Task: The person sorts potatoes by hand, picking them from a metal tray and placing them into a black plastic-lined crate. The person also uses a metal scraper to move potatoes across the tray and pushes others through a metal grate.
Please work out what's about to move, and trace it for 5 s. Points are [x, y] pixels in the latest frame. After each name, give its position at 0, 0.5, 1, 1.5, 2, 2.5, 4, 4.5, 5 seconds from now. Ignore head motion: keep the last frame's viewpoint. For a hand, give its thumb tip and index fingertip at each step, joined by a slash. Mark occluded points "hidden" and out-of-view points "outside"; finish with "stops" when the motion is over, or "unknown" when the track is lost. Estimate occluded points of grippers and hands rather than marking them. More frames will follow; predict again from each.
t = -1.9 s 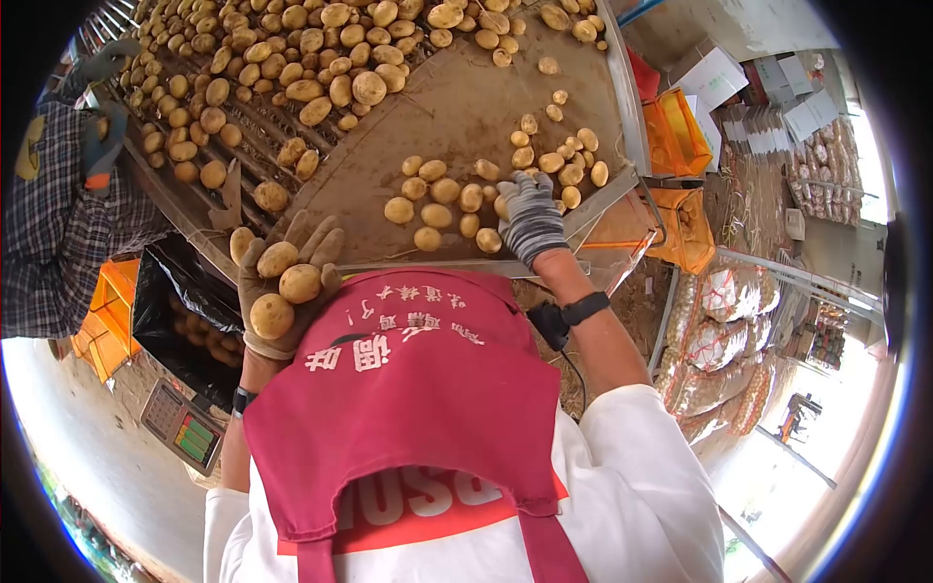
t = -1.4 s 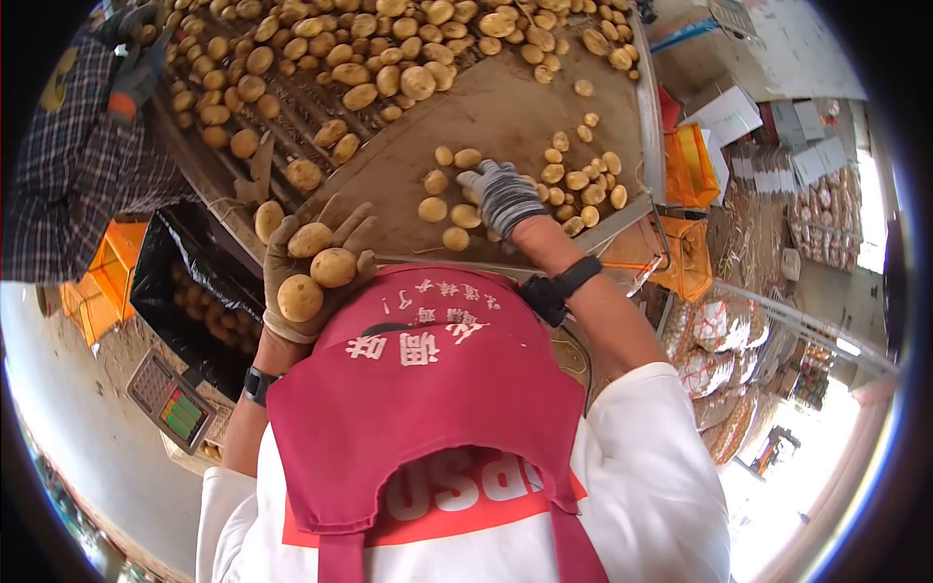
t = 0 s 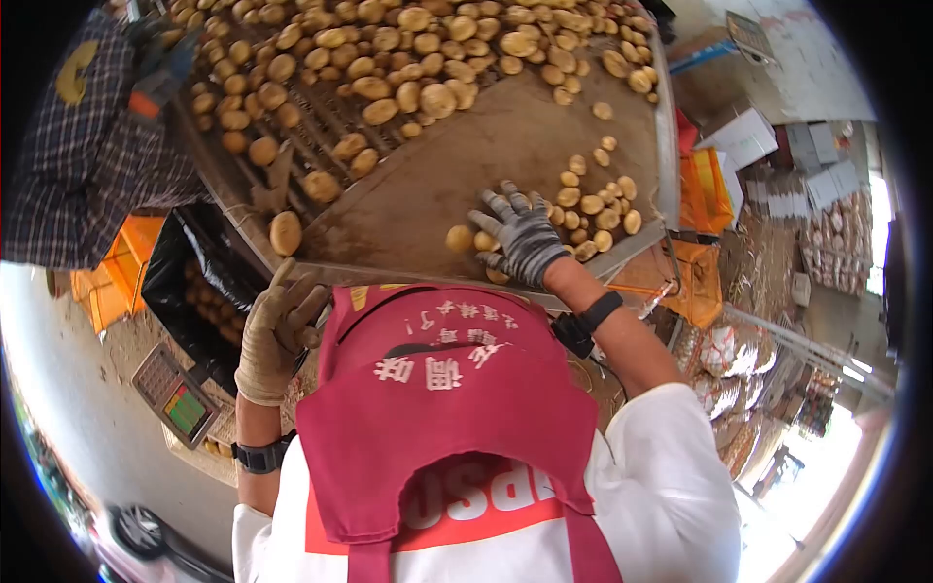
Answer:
oval yellow potato: hidden hidden hidden hidden [666, 194] [610, 204] hidden hidden hidden
pair of potatoes: hidden hidden hidden hidden hidden hidden [381, 277] [252, 371] hidden
left hand: [275, 291]/[292, 264] [435, 253]/[436, 202] [436, 230]/[438, 193] [396, 221]/[367, 191] [396, 222]/[366, 194] [397, 224]/[366, 197] [399, 285]/[387, 236] [238, 349]/[244, 354] [264, 288]/[236, 261]
right hand: [486, 255]/[475, 213] [624, 289]/[640, 269] [643, 242]/[654, 222] [628, 190]/[635, 167] [679, 191]/[664, 175] [607, 209]/[603, 193] [553, 217]/[551, 196] [542, 246]/[546, 222] [523, 218]/[520, 199]

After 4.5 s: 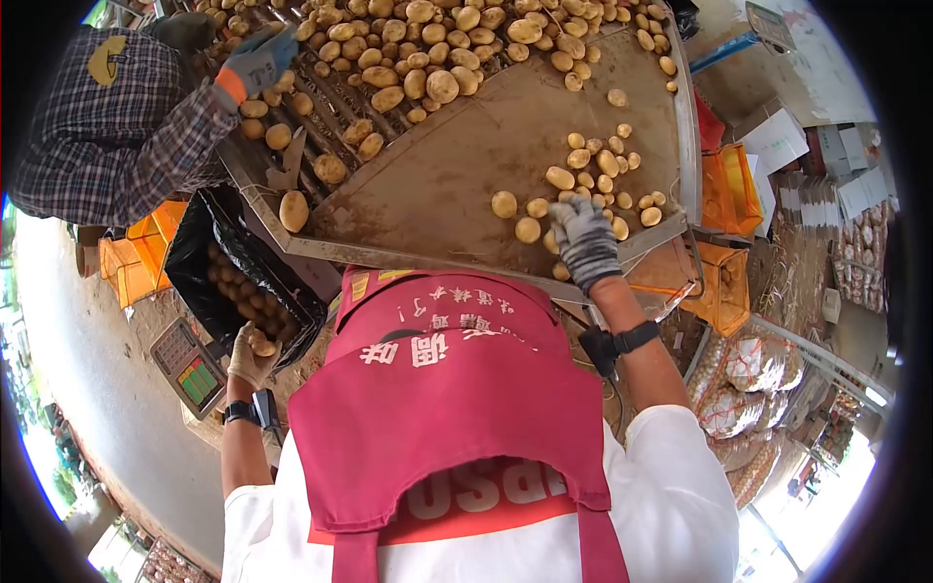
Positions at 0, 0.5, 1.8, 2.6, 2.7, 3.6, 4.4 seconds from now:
metal scraper: [639, 245] [639, 245] [639, 245] [639, 245] [639, 245] [641, 250] [626, 105]
pile of small potatoes: [590, 189] [590, 189] [590, 189] [605, 196] [610, 196] [600, 199] [597, 201]
yellow potato: hidden hidden [569, 164] [271, 341] [279, 332] hidden hidden
left hand: [250, 323]/[256, 329] [271, 261]/[247, 236] [347, 216]/[347, 174] [259, 319]/[273, 309] [260, 325]/[268, 322] [545, 262]/[554, 203] [414, 211]/[388, 173]
right hand: [550, 232]/[554, 208] [531, 203]/[528, 184] [558, 159]/[568, 149] [543, 206]/[552, 176] [544, 207]/[551, 178] [666, 249]/[665, 224] [647, 143]/[655, 119]

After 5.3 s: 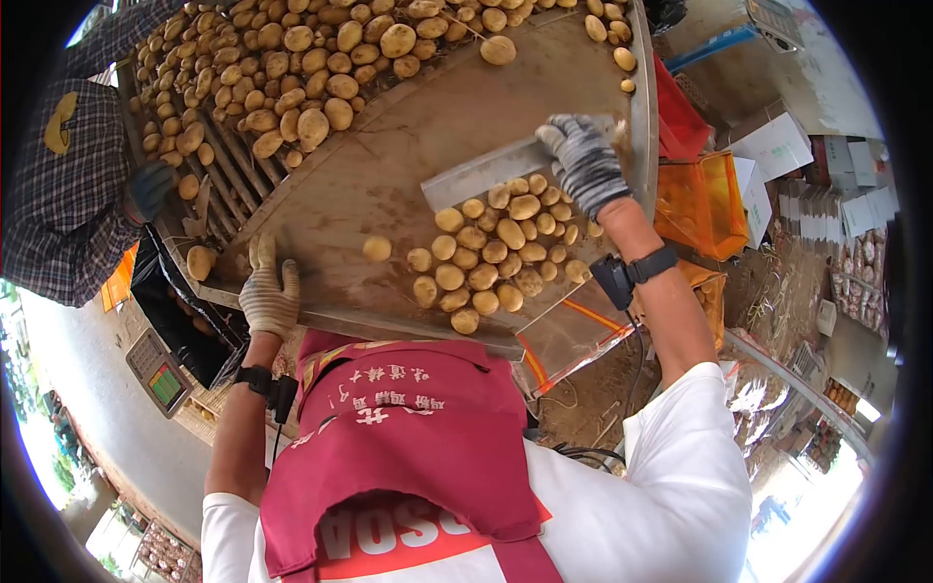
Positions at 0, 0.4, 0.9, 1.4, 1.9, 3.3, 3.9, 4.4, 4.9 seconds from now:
metal scraper: [507, 163] [522, 131] [429, 226] [543, 255] [544, 183] [552, 303] [510, 281] stops
pile of small potatoes: [496, 245] [495, 248] [477, 267] [553, 289] [552, 287] hidden hidden hidden hidden
large round potato: hidden hidden hidden hidden hidden hidden hidden [307, 122] [286, 201]
left hand: [289, 264]/[264, 231] [288, 264]/[266, 232] [291, 262]/[270, 232] [289, 264]/[273, 231] [287, 264]/[271, 234] [287, 270]/[268, 238] [285, 268]/[279, 231] [261, 251]/[279, 222] [263, 252]/[291, 226]
right hand: [555, 154]/[545, 130] [568, 149]/[562, 118] [436, 202]/[422, 193] [554, 228]/[543, 216] [581, 164]/[573, 148] [538, 238]/[549, 211] [512, 231]/[539, 203] [303, 144]/[305, 100] [282, 184]/[289, 174]

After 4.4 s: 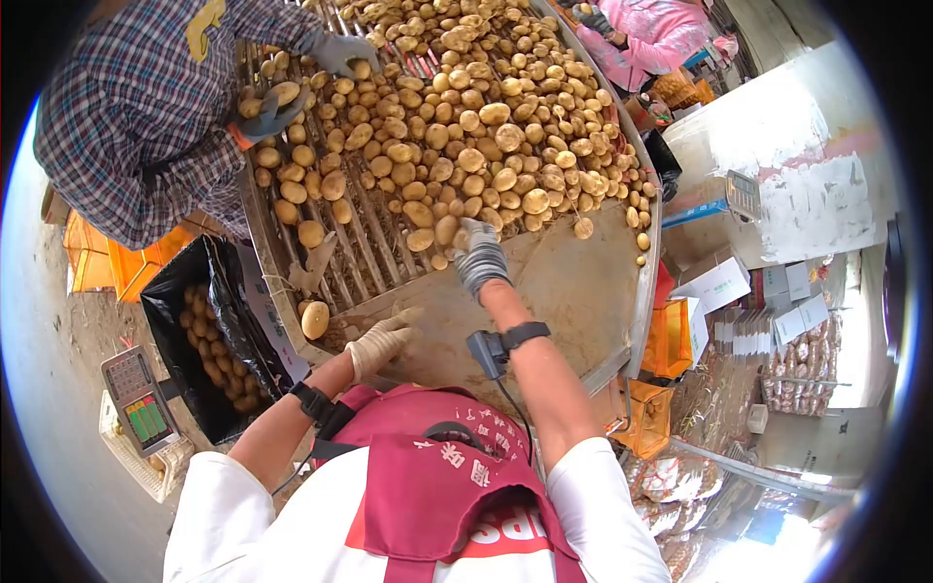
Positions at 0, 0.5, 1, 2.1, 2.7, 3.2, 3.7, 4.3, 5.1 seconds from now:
large round potato: [464, 238] [457, 301] [395, 334] [387, 375] [387, 377] [387, 377] [385, 377] [385, 386] [386, 389]
small yellow potato: hidden hidden hidden hidden hidden [535, 354] [556, 366] [395, 358] [399, 360]
small round potato: hidden hidden hidden hidden hidden [578, 264] [572, 348] [415, 333] hidden
left hand: [417, 334]/[421, 312] [422, 336]/[432, 318] [400, 304]/[417, 316] [396, 346]/[414, 318] [393, 337]/[413, 317] [394, 340]/[417, 321] [397, 336]/[418, 321] [380, 334]/[410, 338] [394, 342]/[408, 341]
right hand: [456, 254]/[466, 218] [466, 288]/[458, 278] [424, 311]/[416, 306] [443, 276]/[437, 238] [518, 215]/[525, 179] [554, 276]/[562, 256] [556, 357]/[560, 339] [400, 345]/[404, 327] [517, 318]/[512, 290]

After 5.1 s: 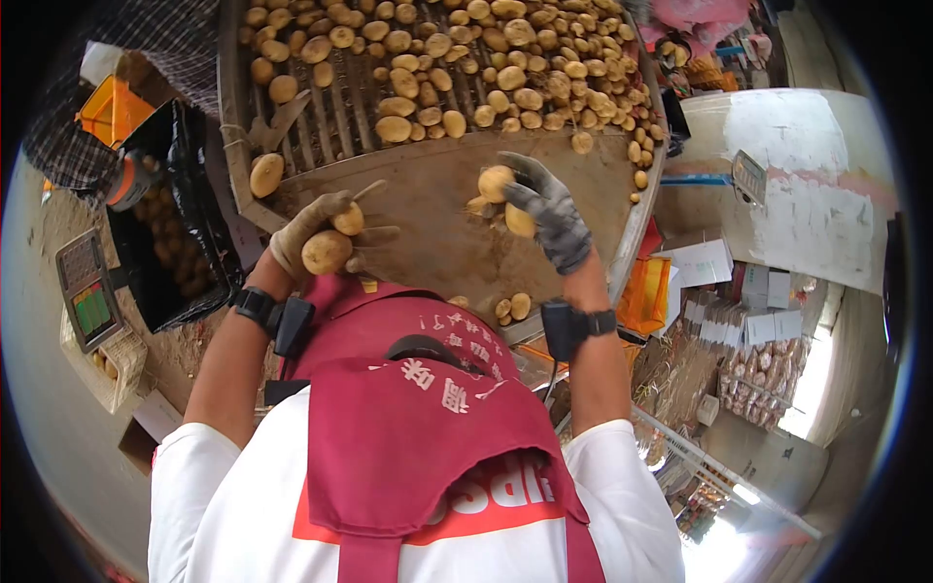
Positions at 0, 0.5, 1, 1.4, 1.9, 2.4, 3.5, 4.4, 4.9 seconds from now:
large round potato: [327, 252] [330, 253] [325, 255] [255, 306] [166, 296] hidden hidden hidden hidden
small yellow potato: [348, 219] [349, 218] [347, 220] [262, 266] [155, 270] hidden hidden hidden hidden
handful of yellow potatoes: [506, 200] [536, 303] [528, 279] [312, 268] [166, 277] hidden hidden hidden hidden
round brown potato: hidden hidden hidden hidden hidden hidden [293, 206] [289, 226] [286, 239]
oval yellow potato: hidden hidden hidden hidden hidden hidden [344, 179] [326, 193] [311, 217]
left hand: [345, 192]/[364, 200] [348, 193]/[383, 190] [336, 193]/[374, 187] [264, 259]/[293, 233] [139, 267]/[159, 265] [240, 197]/[234, 157] [302, 145]/[348, 156] [296, 150]/[354, 175] [309, 182]/[352, 181]
right hand: [497, 198]/[496, 169] [532, 298]/[549, 278] [531, 270]/[517, 254] [276, 243]/[275, 243] [145, 272]/[164, 255] [351, 157]/[355, 154] [328, 181]/[326, 154] [324, 193]/[342, 171] [401, 131]/[427, 111]

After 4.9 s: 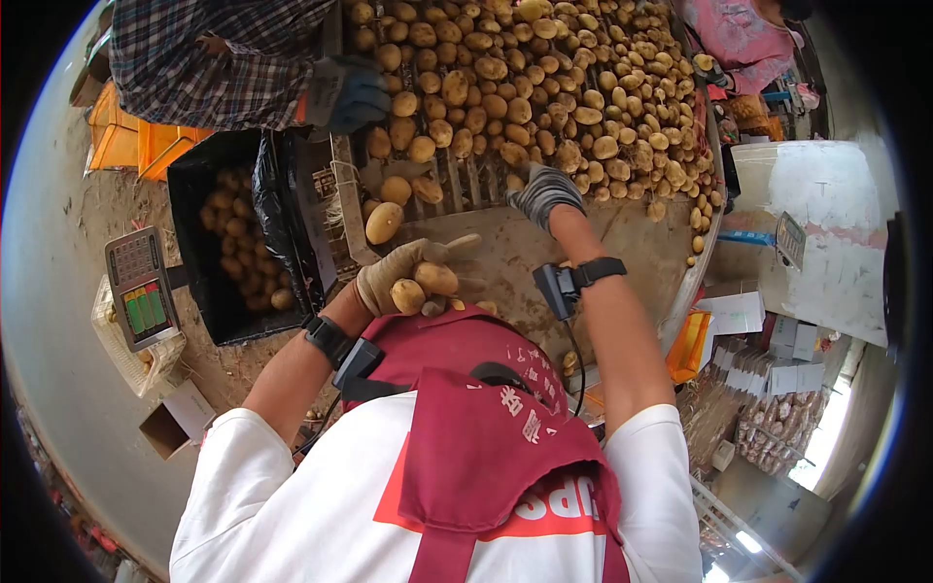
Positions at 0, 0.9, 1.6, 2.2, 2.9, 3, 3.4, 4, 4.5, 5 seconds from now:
round brown potato: [408, 296] [409, 298] [408, 294] [381, 320] [227, 300] hidden hidden hidden hidden hidden
oval yellow potato: [436, 278] [436, 280] [435, 276] [408, 301] [225, 281] hidden hidden hidden hidden hidden
oblong potato: hidden [477, 167] [485, 163] [436, 276] [251, 254] hidden hidden hidden hidden hidden
long yellow potato: hidden [501, 168] [477, 201] [446, 244] [276, 247] [310, 260] [417, 276] [611, 299] [621, 335] [621, 335]
left hand: [443, 247]/[474, 246] [443, 253]/[472, 245] [443, 244]/[475, 239] [417, 256]/[453, 282] [212, 287]/[230, 281] [227, 285]/[241, 282] [341, 254]/[342, 223] [455, 292]/[463, 242] [508, 288]/[499, 251] [507, 279]/[500, 244]
right hand: [512, 194]/[534, 175] [527, 180]/[538, 169] [483, 172]/[494, 138] [449, 260]/[434, 223] [268, 265]/[257, 244] [285, 242]/[280, 234] [437, 255]/[403, 238] [607, 277]/[609, 264] [585, 292]/[591, 276] [566, 315]/[568, 301]

